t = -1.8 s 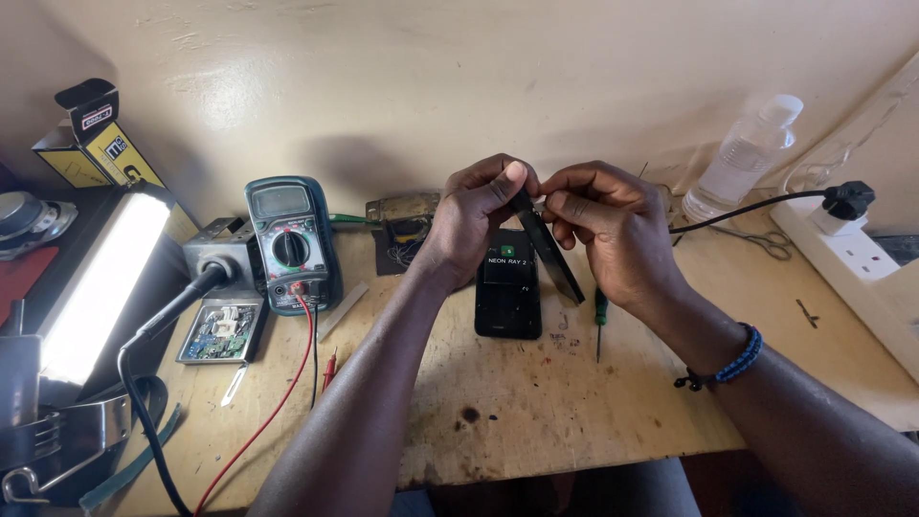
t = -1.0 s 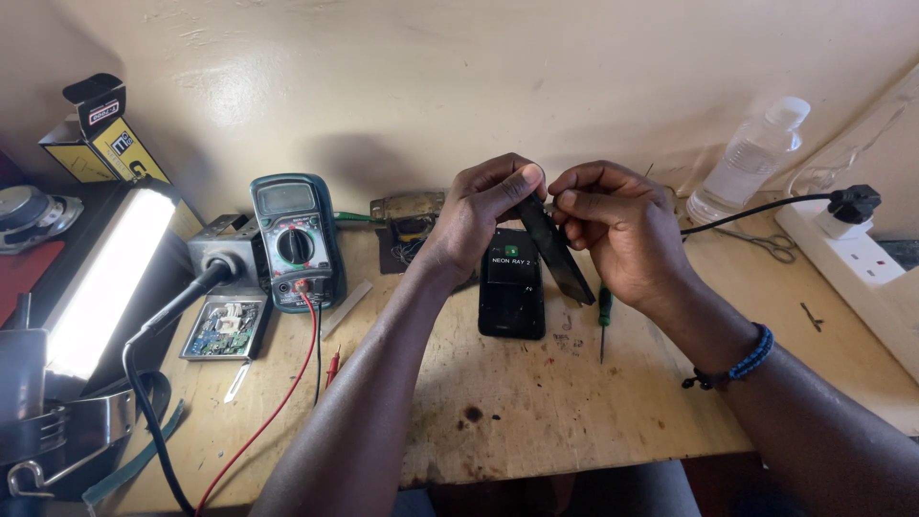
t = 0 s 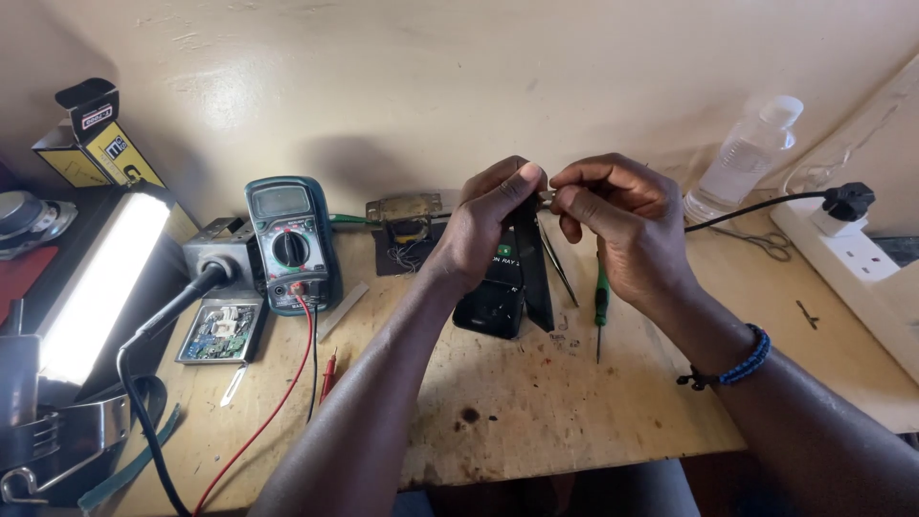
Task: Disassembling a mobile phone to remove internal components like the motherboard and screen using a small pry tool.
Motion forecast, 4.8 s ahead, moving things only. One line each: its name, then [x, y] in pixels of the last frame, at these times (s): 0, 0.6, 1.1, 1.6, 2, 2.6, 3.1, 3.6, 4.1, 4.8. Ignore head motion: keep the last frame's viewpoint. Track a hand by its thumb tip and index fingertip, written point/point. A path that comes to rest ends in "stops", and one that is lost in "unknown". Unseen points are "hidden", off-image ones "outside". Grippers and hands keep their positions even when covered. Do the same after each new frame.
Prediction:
opened black smartphone: [534, 261] [538, 269] [535, 276] [530, 259] [537, 246] [544, 182] stops
small metal pry tool: [546, 197] [580, 162] [569, 166] [559, 169] [572, 148] [570, 167] [562, 182] stops
left hand: [534, 173]/[551, 196] [575, 210]/[564, 202] [562, 225]/[546, 165] [583, 257]/[584, 180] [581, 201]/[582, 178] [563, 177]/[546, 139] [560, 189]/[539, 143] [558, 182]/[534, 141] [559, 183]/[530, 141] [554, 182]/[525, 139]
right hand: [557, 191]/[556, 180] [594, 172]/[582, 169] [546, 204]/[533, 178] [566, 200]/[566, 177] [575, 165]/[574, 155] [579, 167]/[582, 152] [570, 180]/[571, 169] [572, 184]/[577, 173] [568, 183]/[571, 172] [565, 184]/[566, 175]

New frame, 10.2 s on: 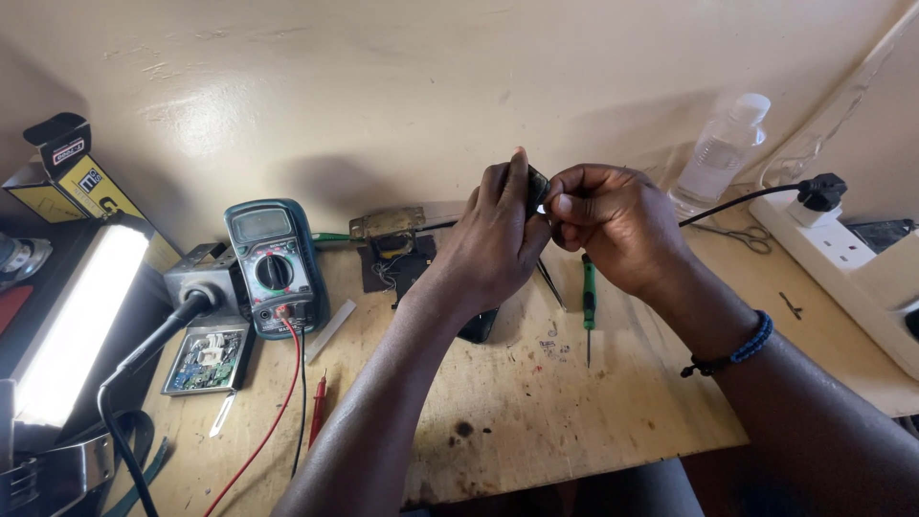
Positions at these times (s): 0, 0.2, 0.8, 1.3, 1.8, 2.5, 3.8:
opened black smartphone: [534, 192] [531, 193] [528, 193] [523, 190] [515, 193] [511, 198] [500, 199]
left hand: [537, 215]/[520, 151] [534, 212]/[516, 150] [531, 215]/[513, 148] [528, 209]/[507, 147] [522, 206]/[491, 144] [525, 218]/[482, 145] [545, 226]/[471, 140]
right hand: [550, 203]/[550, 194] [549, 200]/[548, 192] [548, 200]/[545, 192] [546, 196]/[546, 191] [547, 190]/[550, 184] [526, 204]/[526, 208] [542, 195]/[538, 196]

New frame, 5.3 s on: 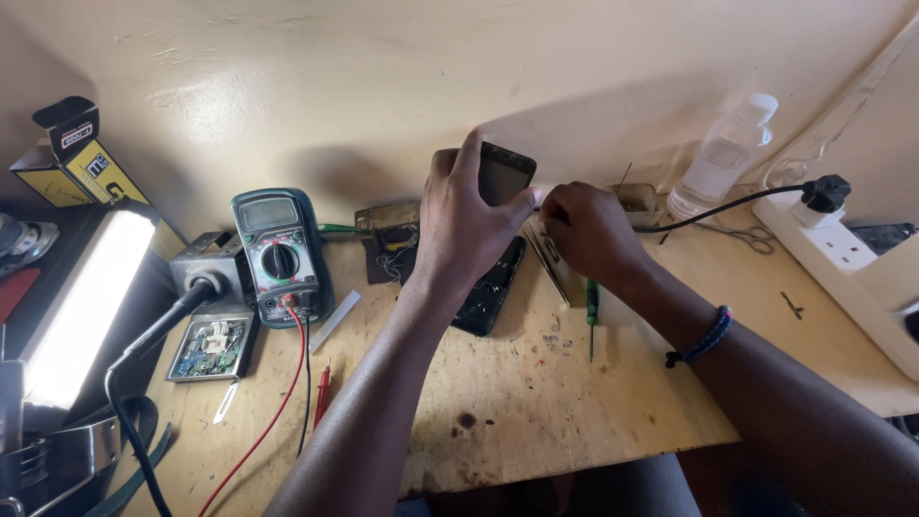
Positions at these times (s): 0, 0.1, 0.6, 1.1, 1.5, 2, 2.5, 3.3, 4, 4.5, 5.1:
opened black smartphone: [498, 187] [498, 187] [501, 194] [498, 192] [493, 186] [479, 176] [481, 177] [484, 178] [484, 179] [482, 179] [490, 187]
black phone back cover: [490, 290] [490, 290] [490, 290] [490, 290] [490, 290] [477, 286] [474, 298] [479, 298] [499, 291] [504, 300] [510, 308]
left hand: [534, 193]/[476, 129] [533, 193]/[475, 128] [535, 203]/[484, 142] [530, 203]/[479, 145] [528, 195]/[474, 138] [517, 181]/[462, 125] [518, 182]/[462, 125] [522, 181]/[463, 128] [520, 180]/[463, 124] [520, 180]/[463, 125] [528, 186]/[472, 134]
right hand: [549, 220]/[547, 218] [551, 216]/[543, 216] [558, 227]/[552, 225] [552, 231]/[557, 229] [512, 219]/[525, 218] [494, 224]/[504, 220] [498, 233]/[497, 229] [502, 238]/[497, 231] [497, 234]/[495, 223] [504, 239]/[497, 227] [515, 213]/[511, 207]

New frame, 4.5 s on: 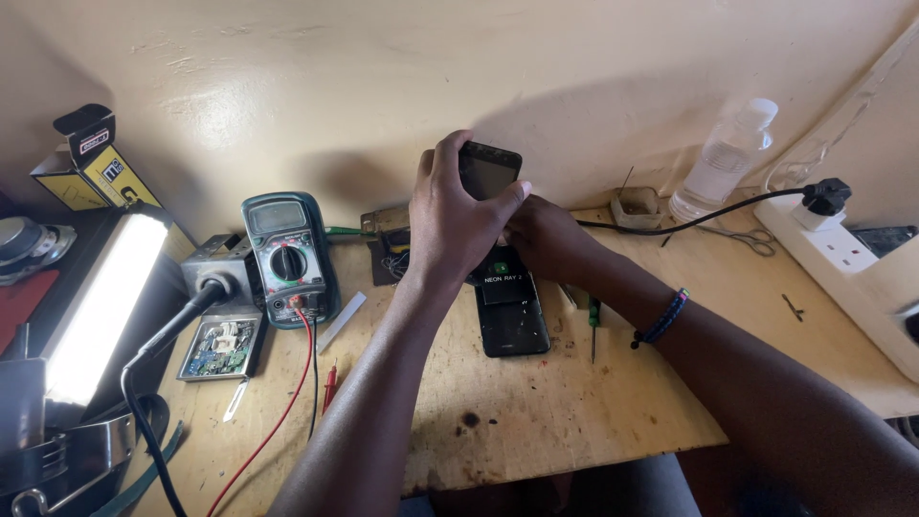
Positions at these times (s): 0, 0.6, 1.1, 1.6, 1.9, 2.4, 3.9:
opened black smartphone: [487, 184] [494, 192] [501, 226] [501, 241] [492, 249] [494, 249] [514, 235]
left hand: [523, 184]/[468, 131] [531, 190]/[476, 139] [536, 185]/[472, 157] [494, 163]/[510, 192] [484, 170]/[510, 193] [470, 155]/[531, 184] [464, 157]/[526, 160]
right hand: [507, 242]/[501, 230] [519, 217]/[514, 211] [529, 200]/[521, 205] [533, 204]/[520, 203] [522, 203]/[511, 197] [542, 217]/[530, 215] [557, 170]/[540, 181]

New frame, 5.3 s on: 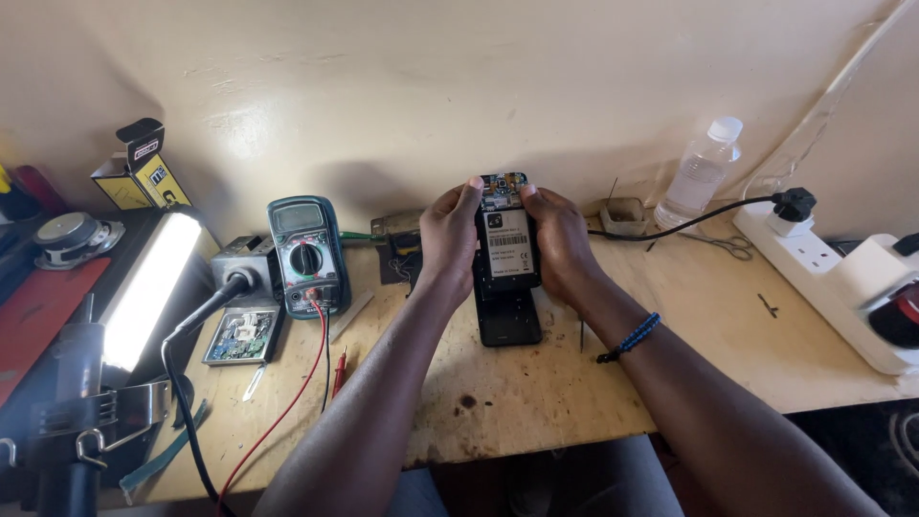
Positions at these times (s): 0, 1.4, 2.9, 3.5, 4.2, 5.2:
opened black smartphone: [507, 234] [534, 179] [567, 214] [535, 241] [505, 232] [496, 234]
left hand: [476, 181]/[485, 189] [625, 217]/[632, 212] [706, 192]/[716, 186] [492, 209]/[499, 209] [468, 197]/[472, 188] [479, 193]/[479, 176]
right hand: [525, 183]/[503, 195] [559, 185]/[545, 194] [588, 180]/[581, 187] [547, 192]/[535, 206] [521, 184]/[511, 180] [520, 179]/[505, 164]

